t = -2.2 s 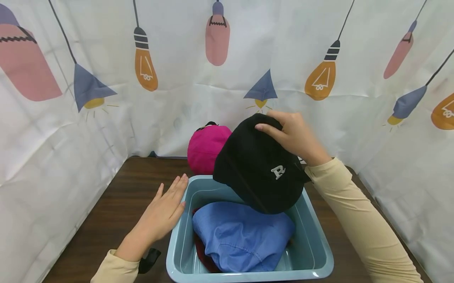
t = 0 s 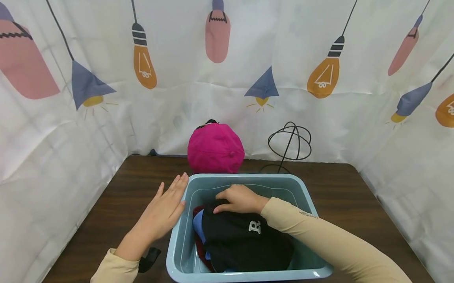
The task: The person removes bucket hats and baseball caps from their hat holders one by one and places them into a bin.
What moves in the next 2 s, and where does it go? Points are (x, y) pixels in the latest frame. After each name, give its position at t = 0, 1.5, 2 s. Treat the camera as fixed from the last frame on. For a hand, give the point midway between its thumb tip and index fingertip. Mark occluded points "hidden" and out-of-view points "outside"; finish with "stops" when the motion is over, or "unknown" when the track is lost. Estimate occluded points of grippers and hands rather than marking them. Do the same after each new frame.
right hand: (211, 212) (208, 204) (212, 190)

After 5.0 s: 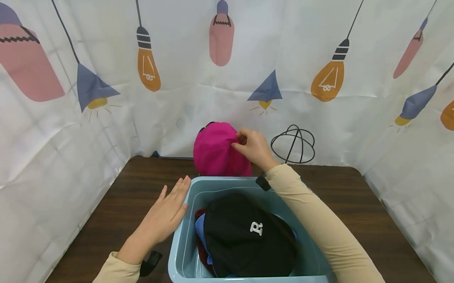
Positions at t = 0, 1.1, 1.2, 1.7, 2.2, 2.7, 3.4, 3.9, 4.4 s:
bright pink baseball cap: (221, 149) (222, 142) (224, 142) (236, 137) (242, 134) (249, 142) (260, 159) (266, 187) (257, 219)
right hand: (227, 143) (236, 121) (237, 119) (248, 107) (256, 101) (267, 95) (274, 112) (277, 141) (246, 180)

